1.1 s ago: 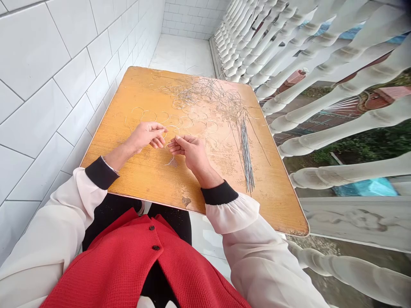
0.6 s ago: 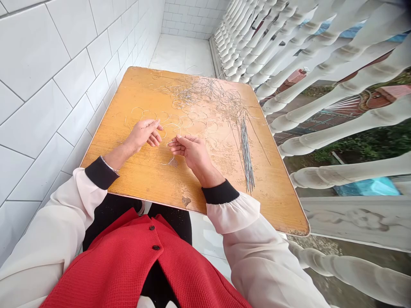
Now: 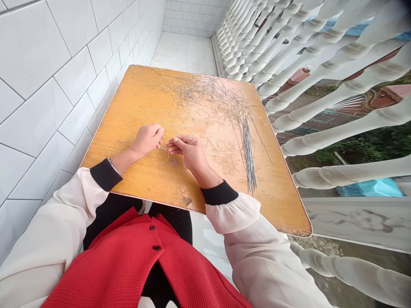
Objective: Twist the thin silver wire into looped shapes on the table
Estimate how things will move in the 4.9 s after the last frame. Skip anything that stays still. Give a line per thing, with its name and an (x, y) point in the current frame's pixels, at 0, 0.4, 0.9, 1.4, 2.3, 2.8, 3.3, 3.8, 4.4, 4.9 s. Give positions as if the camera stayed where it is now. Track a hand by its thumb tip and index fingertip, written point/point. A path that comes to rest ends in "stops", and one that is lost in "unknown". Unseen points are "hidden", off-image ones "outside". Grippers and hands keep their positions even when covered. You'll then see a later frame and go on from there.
thin silver wire bent into loops: (165, 148) (165, 146) (176, 144) (176, 147) (178, 143) (178, 141) (175, 141) (176, 137) (219, 142) (155, 149)
left hand: (163, 130)/(161, 139) (161, 116)/(160, 130) (176, 145)/(170, 150) (173, 154)/(174, 154) (171, 153)/(173, 147) (173, 148)/(172, 152) (169, 145)/(171, 149) (167, 143)/(168, 147) (168, 148)/(169, 152) (143, 109)/(143, 114)
right hand: (168, 135)/(170, 143) (171, 132)/(173, 142) (179, 128)/(179, 139) (175, 132)/(176, 139) (179, 131)/(182, 139) (179, 131)/(180, 137) (174, 135)/(173, 136) (177, 132)/(179, 136) (226, 144)/(230, 143) (160, 161)/(166, 162)

